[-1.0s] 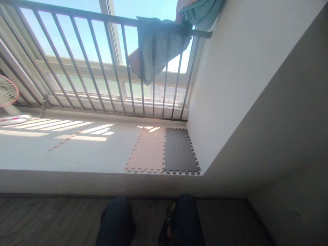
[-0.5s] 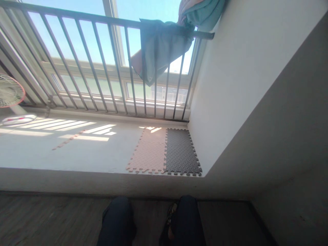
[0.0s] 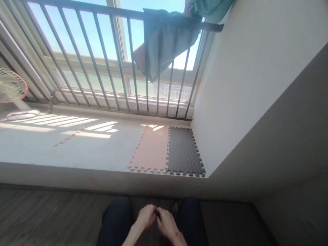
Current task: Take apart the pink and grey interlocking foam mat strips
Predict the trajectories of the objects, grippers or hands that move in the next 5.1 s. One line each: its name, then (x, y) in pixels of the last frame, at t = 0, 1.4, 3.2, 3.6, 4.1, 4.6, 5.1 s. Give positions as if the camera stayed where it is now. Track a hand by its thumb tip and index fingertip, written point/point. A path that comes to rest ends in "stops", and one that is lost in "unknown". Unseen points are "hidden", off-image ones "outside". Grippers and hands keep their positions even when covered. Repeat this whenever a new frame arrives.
pink foam mat tile: (155, 135) (155, 133) (156, 130) (155, 128) stops
left hand: (161, 209)/(161, 207) (148, 130)/(144, 131) (150, 127)/(147, 126) stops
right hand: (154, 214)/(153, 208) (168, 140)/(168, 137) (171, 133)/(170, 133) (171, 137)/(169, 136) (162, 148)/(160, 145) (160, 147)/(159, 145) (142, 147)/(143, 142)

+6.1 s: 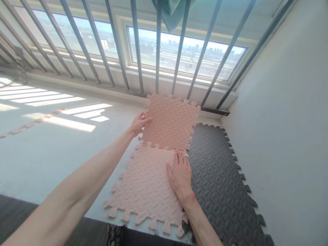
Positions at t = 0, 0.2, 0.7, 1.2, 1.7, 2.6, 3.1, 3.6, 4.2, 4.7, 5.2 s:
pink foam mat tile: (170, 122) (174, 119) (137, 130) (100, 141) (102, 143) (78, 138) stops
pink foam mat tile: (153, 182) (153, 182) (153, 182) (153, 182) (153, 182) (153, 182) (152, 178) (152, 179) (154, 175) (138, 176) (124, 152)
right hand: (170, 163)/(175, 153) (171, 164)/(175, 153) (172, 165)/(175, 154) (173, 165)/(175, 155) (173, 165)/(175, 155) (184, 166)/(184, 156) (191, 174)/(189, 162) (192, 174)/(190, 162) (194, 195)/(191, 178) (178, 192)/(175, 180) (160, 180)/(158, 169)

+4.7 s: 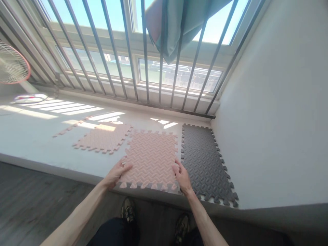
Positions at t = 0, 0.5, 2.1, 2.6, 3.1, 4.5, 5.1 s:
pink foam mat tile: (150, 159) (141, 144) hidden (102, 137) stops
grey foam mat tile: (199, 138) (199, 138) (199, 138) (199, 138) (201, 135) (206, 129) (207, 129)
left hand: (133, 164)/(133, 158) (131, 161)/(125, 162) unknown
right hand: (176, 165)/(174, 161) (165, 157)/(163, 154) (185, 167)/(181, 165) (198, 157)/(197, 153) (196, 158)/(195, 151) (204, 156)/(207, 152) (205, 157)/(209, 152)

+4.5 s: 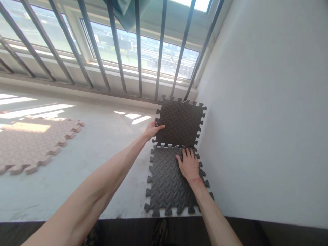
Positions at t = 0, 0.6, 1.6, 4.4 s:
grey foam mat tile: (179, 123) (181, 122) (148, 145) outside
left hand: (168, 126)/(164, 122) (167, 126)/(163, 122) (131, 141)/(130, 136) (152, 198)/(143, 188)
right hand: (179, 155)/(183, 149) (180, 156)/(185, 149) (182, 143)/(177, 143) (196, 199)/(205, 189)

